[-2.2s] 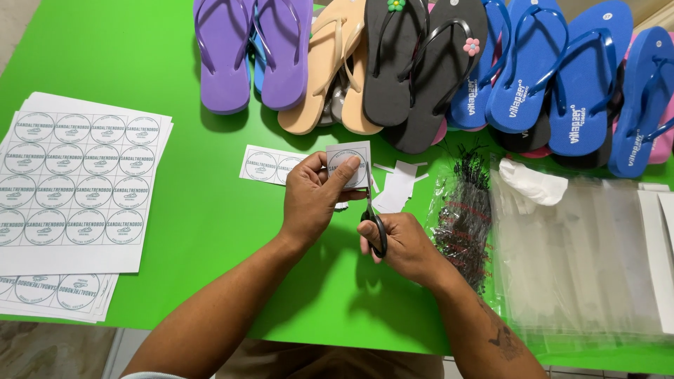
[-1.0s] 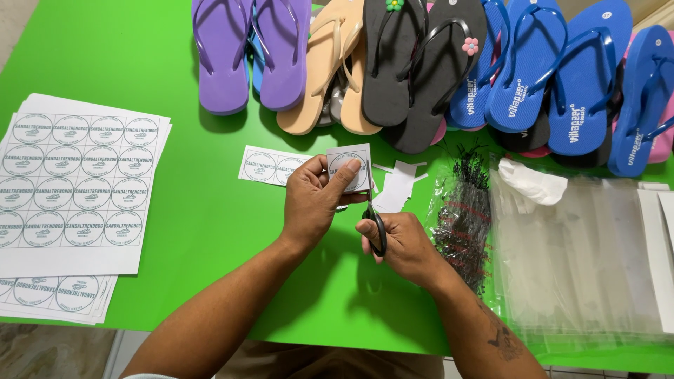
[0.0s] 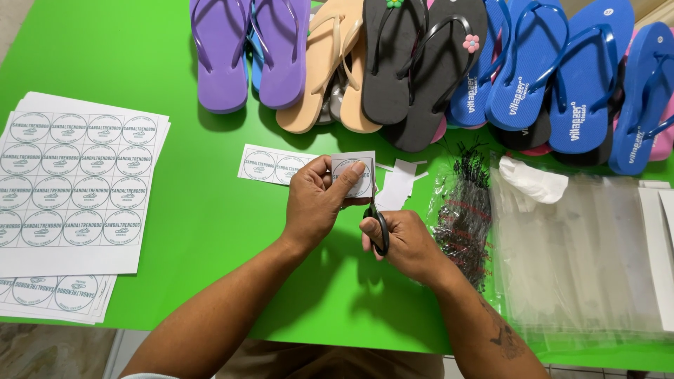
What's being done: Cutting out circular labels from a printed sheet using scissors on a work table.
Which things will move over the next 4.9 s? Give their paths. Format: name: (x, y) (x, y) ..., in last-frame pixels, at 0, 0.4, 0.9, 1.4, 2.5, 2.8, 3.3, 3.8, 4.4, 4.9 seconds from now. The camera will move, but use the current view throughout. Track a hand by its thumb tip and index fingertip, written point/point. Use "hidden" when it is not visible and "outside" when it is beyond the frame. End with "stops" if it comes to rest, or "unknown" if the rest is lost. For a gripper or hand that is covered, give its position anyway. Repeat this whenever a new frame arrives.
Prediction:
black-handled scissors: (374, 211) (374, 210) (373, 210) (373, 210) (377, 209) (376, 209) (375, 208) (406, 187) (435, 190) (437, 188)
single square paper label: (353, 174) (352, 173) (352, 173) (352, 173) (354, 180) (354, 180) (353, 180) (351, 178) (363, 182) (364, 170)
left hand: (360, 163)/(355, 172) (359, 163)/(354, 172) (360, 162)/(354, 171) (360, 162)/(355, 170) (367, 166)/(358, 176) (368, 166)/(359, 176) (368, 166)/(360, 174) (367, 167)/(360, 174) (380, 193)/(367, 164) (370, 174)/(363, 181)
right hand: (359, 215)/(363, 249) (359, 214)/(364, 248) (359, 213)/(365, 249) (357, 214)/(366, 251) (361, 213)/(365, 247) (359, 213)/(366, 249) (359, 213)/(367, 251) (396, 181)/(377, 223) (384, 192)/(405, 175) (393, 186)/(396, 185)

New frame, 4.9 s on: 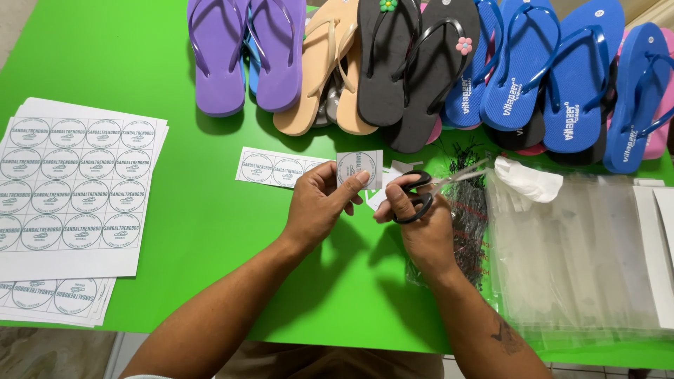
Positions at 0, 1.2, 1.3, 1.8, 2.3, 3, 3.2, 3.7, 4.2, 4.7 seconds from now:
black-handled scissors: (432, 187) (369, 215) stops
single square paper label: (359, 171) (349, 164) (349, 164) (349, 164) (349, 164) (347, 163) (347, 162) (345, 163) (340, 167) (347, 172)
left hand: (365, 175)/(359, 182) (356, 166)/(350, 173) (357, 165)/(350, 174) (356, 165)/(350, 174) (356, 167)/(351, 175) (356, 164)/(350, 172) (356, 164)/(350, 171) (356, 163)/(350, 171) (350, 157)/(346, 167) (356, 164)/(348, 173)
right hand: (389, 186)/(391, 186) (356, 218)/(358, 254) (357, 217)/(359, 254) (357, 216)/(360, 255) (356, 215)/(361, 256) (354, 215)/(361, 255) (354, 214)/(362, 255) (353, 214)/(364, 256) (348, 219)/(364, 255) (353, 220)/(362, 255)

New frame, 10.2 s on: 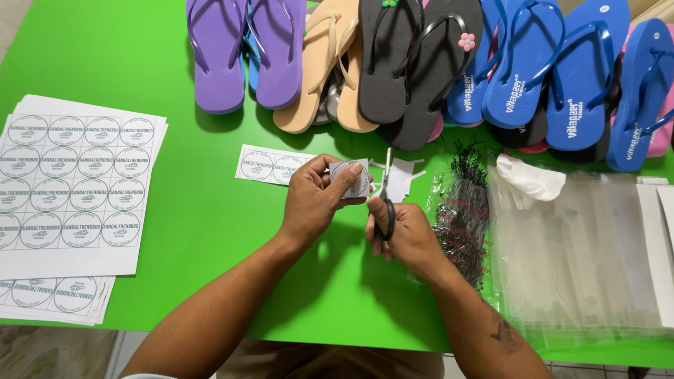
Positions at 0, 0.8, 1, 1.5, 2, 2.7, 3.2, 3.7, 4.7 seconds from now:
black-handled scissors: (384, 195) (440, 191) (441, 189) (432, 189) (416, 192) (419, 192) (420, 191) (415, 191) (399, 190)
single square paper label: (350, 178) (376, 176) (376, 181) (331, 163) (333, 185) (365, 192) (365, 192) (333, 180) (326, 192)
strip of printed labels: (283, 167) (283, 167) (283, 167) (283, 167) (283, 167) (288, 171) (283, 152) stops
left hand: (360, 164)/(355, 172) (367, 177)/(369, 177) (367, 182)/(363, 181) (318, 156)/(315, 158) (325, 172)/(323, 178) (299, 196)/(295, 152) (301, 155)/(294, 138) (321, 170)/(320, 170) (326, 210)/(317, 176)
right hand: (372, 195)/(366, 237) (391, 185)/(414, 171) (394, 182)/(416, 169) (385, 184)/(403, 173) (372, 192)/(394, 180) (375, 192)/(398, 181) (375, 193)/(396, 180) (371, 194)/(392, 182) (359, 209)/(374, 188)

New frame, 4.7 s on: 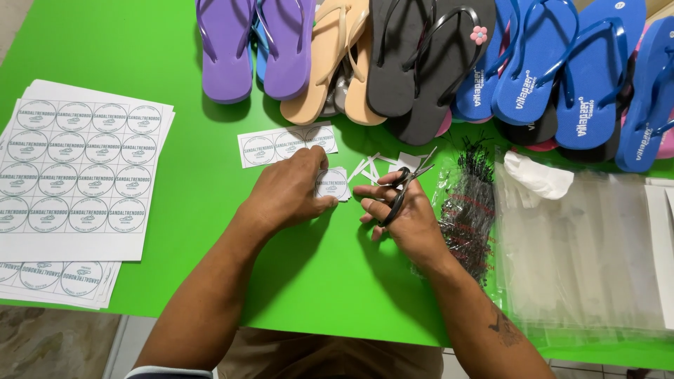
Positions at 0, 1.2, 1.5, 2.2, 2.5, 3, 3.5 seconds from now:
black-handled scissors: (405, 183) (403, 182) (384, 196) (393, 182) (386, 181) (401, 182) (406, 182)
left hand: (332, 202)/(323, 168) (311, 194)/(304, 194) (301, 175)/(309, 171) (304, 182)/(300, 182) (307, 184)/(302, 184) (316, 199)/(305, 198) (298, 151)/(275, 130)
right hand: (365, 202)/(381, 181) (364, 205)/(379, 180) (352, 220)/(361, 197) (360, 209)/(374, 177) (356, 211)/(368, 177) (369, 200)/(382, 183) (373, 192)/(386, 184)

